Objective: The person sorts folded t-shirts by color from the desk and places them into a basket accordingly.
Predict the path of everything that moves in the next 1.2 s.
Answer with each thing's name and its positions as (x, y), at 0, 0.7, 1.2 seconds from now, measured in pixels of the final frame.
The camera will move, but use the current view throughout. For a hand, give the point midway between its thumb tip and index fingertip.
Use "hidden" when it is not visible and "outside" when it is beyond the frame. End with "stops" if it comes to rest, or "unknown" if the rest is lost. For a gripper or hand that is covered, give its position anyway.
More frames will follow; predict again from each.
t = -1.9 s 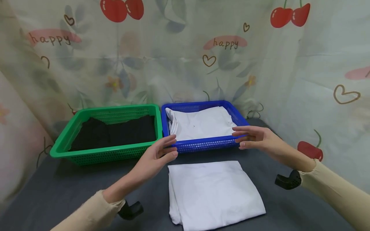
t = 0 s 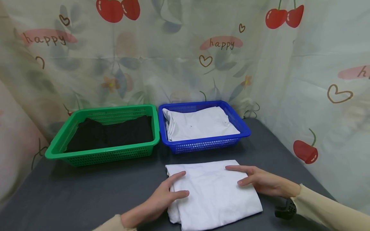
folded white t-shirt: (211, 193) (212, 191) (214, 177)
left hand: (188, 179) (186, 179) (185, 165)
right hand: (231, 172) (231, 171) (236, 158)

